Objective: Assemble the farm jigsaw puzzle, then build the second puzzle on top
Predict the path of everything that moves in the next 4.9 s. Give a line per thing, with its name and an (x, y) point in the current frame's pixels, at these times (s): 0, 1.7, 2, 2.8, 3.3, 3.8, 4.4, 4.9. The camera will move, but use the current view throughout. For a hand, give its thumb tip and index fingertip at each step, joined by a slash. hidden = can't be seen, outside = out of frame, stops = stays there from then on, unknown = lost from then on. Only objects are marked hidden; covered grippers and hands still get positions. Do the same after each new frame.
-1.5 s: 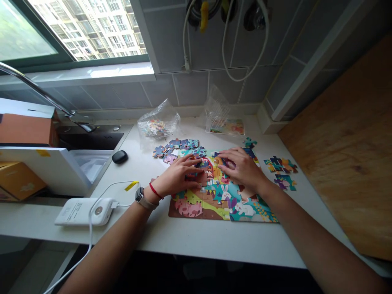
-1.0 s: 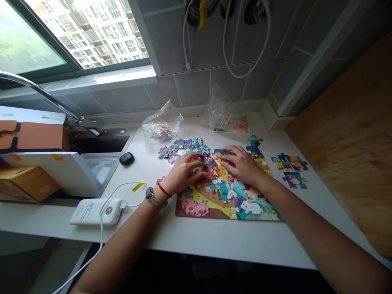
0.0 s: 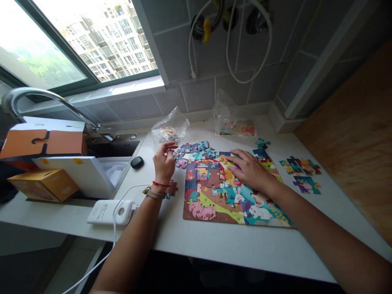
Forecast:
left hand: (171, 150)/(176, 144) (164, 149)/(166, 144) (184, 159)/(180, 151) (177, 160)/(174, 158) (179, 159)/(172, 153) (173, 154)/(174, 153) (172, 155)/(174, 152) (171, 151)/(171, 149)

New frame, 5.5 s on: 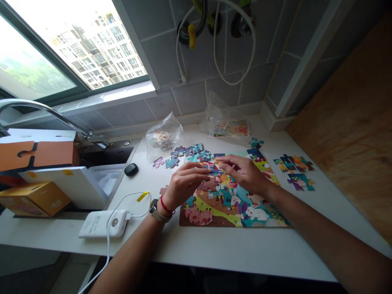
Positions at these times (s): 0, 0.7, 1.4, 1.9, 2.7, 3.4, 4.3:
dark blue jigsaw piece with orange pattern: (210, 166) (212, 168) (213, 168) (209, 171) (209, 171) (210, 171) (213, 174)
left hand: (205, 178)/(210, 181) (196, 172)/(204, 175) (196, 170)/(204, 172) (194, 167)/(199, 169) (193, 166)/(199, 167) (201, 173)/(208, 177) (205, 183)/(209, 180)
right hand: (221, 165)/(213, 162) (222, 166)/(222, 168) (219, 166)/(219, 168) (217, 175)/(213, 170) (219, 175)/(217, 167) (216, 176)/(210, 161) (215, 172)/(218, 172)

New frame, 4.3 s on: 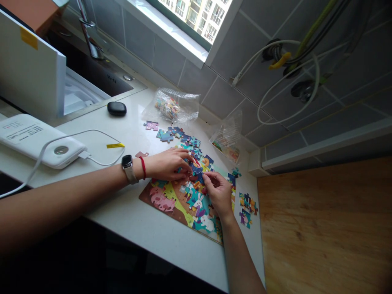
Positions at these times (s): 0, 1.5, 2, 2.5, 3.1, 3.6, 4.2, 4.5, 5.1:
left hand: (187, 177)/(192, 176) (186, 178)/(193, 176) (186, 183)/(192, 181) (191, 165)/(194, 167) (173, 140)/(171, 121) (170, 137)/(175, 125) (176, 142)/(181, 135) (174, 137)/(178, 124) (174, 138)/(177, 123)
right hand: (204, 175)/(202, 175) (199, 179)/(197, 179) (196, 180)/(194, 178) (204, 177)/(200, 175) (220, 173)/(217, 172) (215, 175)/(212, 173) (213, 175)/(210, 173) stops

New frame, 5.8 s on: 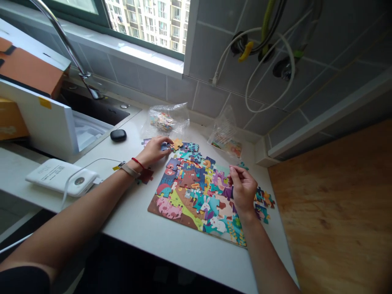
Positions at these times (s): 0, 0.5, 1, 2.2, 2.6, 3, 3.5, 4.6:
dark blue jigsaw piece: (169, 145) (172, 140) (187, 146) (201, 174) (203, 175) (204, 178) (202, 178) (200, 176)
left hand: (170, 150)/(171, 145) (173, 143)/(167, 138) (184, 150)/(174, 148) (193, 187)/(199, 184) (193, 185)/(199, 180) (192, 186)/(198, 184) (193, 193)/(202, 190) (191, 190)/(196, 192)
right hand: (230, 168)/(228, 168) (220, 170)/(219, 171) (214, 173)/(212, 170) (214, 173)/(216, 173) (210, 179)/(212, 180) (211, 179)/(210, 181) (210, 180)/(208, 182) (211, 175)/(212, 173)

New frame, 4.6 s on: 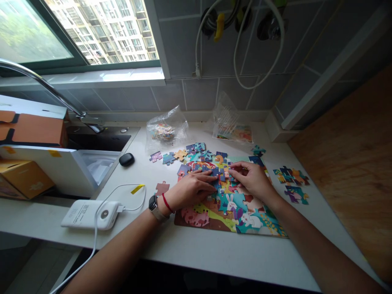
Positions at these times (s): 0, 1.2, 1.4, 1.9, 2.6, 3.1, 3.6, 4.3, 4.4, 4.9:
left hand: (212, 191)/(218, 193) (213, 184)/(215, 182) (212, 184)/(214, 181) (212, 186)/(216, 180) (217, 195)/(222, 183) unknown
right hand: (227, 170)/(228, 168) (246, 154)/(249, 152) (245, 155)/(246, 152) (235, 164)/(230, 163) (233, 176)/(228, 165) (232, 176)/(227, 168) (232, 175)/(228, 165) (247, 157)/(243, 155) (247, 160)/(242, 157) (236, 182)/(231, 167)

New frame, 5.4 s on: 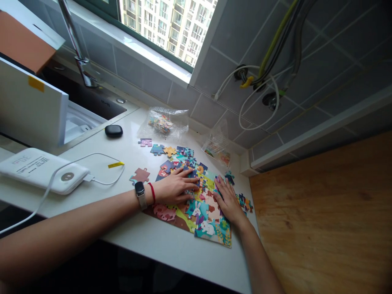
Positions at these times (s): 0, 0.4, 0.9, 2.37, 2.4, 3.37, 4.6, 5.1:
pink-purple jigsaw piece: (145, 142) (145, 142) (146, 147) (202, 169) (207, 173) (226, 187) (228, 188) (237, 189)
left hand: (192, 199)/(200, 190) (195, 196)/(202, 187) (151, 157)/(152, 138) (202, 166)/(204, 160) (208, 169)/(210, 164) unknown
right hand: (214, 193)/(213, 180) (209, 187)/(206, 176) (216, 187)/(209, 184) (245, 181)/(240, 182) (244, 180)/(239, 182) (230, 185)/(227, 180) (233, 182)/(230, 179) (237, 179)/(233, 177)

